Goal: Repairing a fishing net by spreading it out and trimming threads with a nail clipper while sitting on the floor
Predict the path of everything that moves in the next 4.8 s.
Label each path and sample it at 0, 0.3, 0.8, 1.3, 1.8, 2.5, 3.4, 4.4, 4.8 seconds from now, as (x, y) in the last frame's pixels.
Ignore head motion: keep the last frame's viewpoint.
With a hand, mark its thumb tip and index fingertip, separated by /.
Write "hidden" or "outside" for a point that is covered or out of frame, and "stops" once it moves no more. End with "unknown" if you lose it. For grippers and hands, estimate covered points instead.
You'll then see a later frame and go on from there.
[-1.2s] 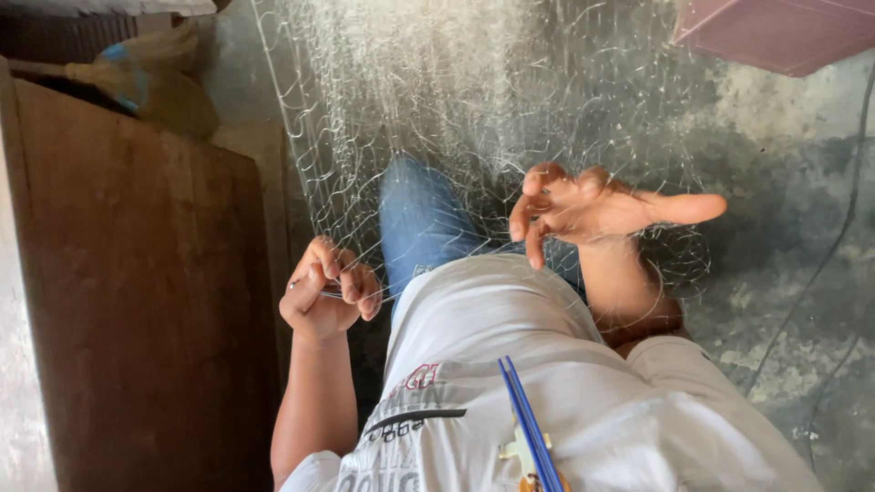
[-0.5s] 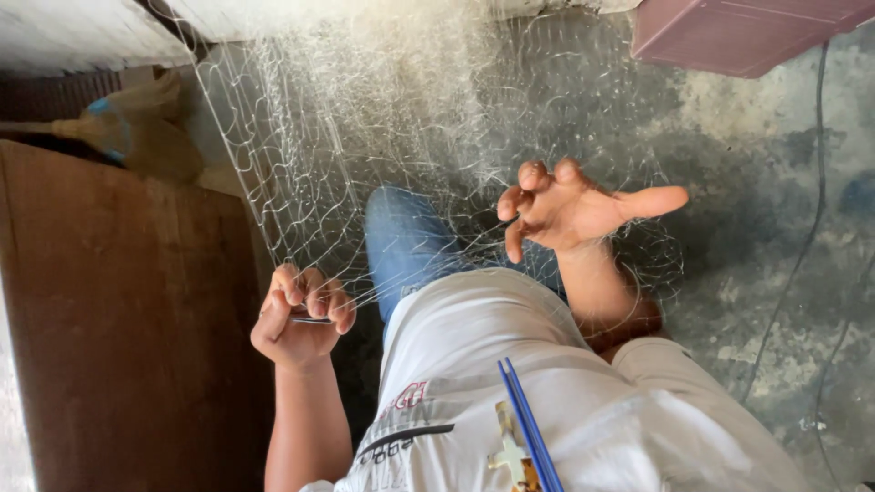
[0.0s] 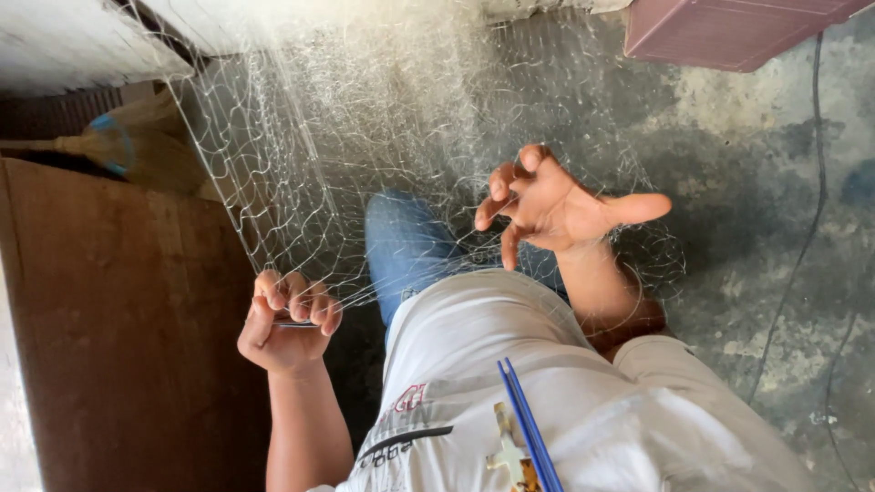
clear nylon fishing net: (424, 148) (419, 150) (439, 144) (459, 127) (442, 126) (431, 127) (432, 125) (429, 125) (417, 127)
metal nail clipper: (295, 323) (287, 323) (308, 304) (246, 270) (347, 261) (425, 269) (415, 233) (392, 243) (406, 245)
left hand: (257, 301)/(276, 308) (248, 299)/(270, 307) (274, 279)/(296, 281) (240, 225)/(245, 193) (368, 286)/(358, 218) (428, 294)/(409, 290) (404, 249)/(382, 223) (397, 267)/(360, 226) (412, 265)/(376, 235)
right hand: (666, 215)/(530, 163) (664, 196)/(520, 162) (661, 211)/(486, 188) (648, 226)/(493, 209) (656, 237)/(518, 225) (650, 250)/(513, 235) (646, 243)/(500, 245) (580, 241)/(468, 167) (614, 240)/(469, 198)

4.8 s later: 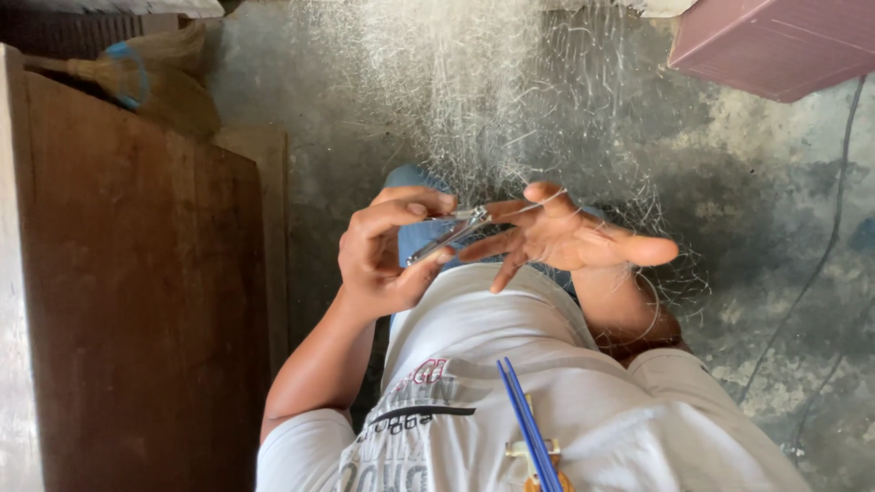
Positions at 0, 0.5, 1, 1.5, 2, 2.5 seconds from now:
metal nail clipper: (451, 231) (454, 243) (470, 230) (439, 250) (485, 239) (491, 233)
left hand: (452, 252)/(423, 215) (456, 262)/(418, 223) (475, 249)/(438, 212) (445, 276)/(453, 244) (484, 264)/(505, 261) (490, 259)/(513, 256)
right hand: (673, 258)/(530, 191) (676, 269)/(553, 226) (685, 281)/(551, 239) (663, 293)/(540, 230) (643, 284)/(528, 225) (643, 311)/(524, 235)

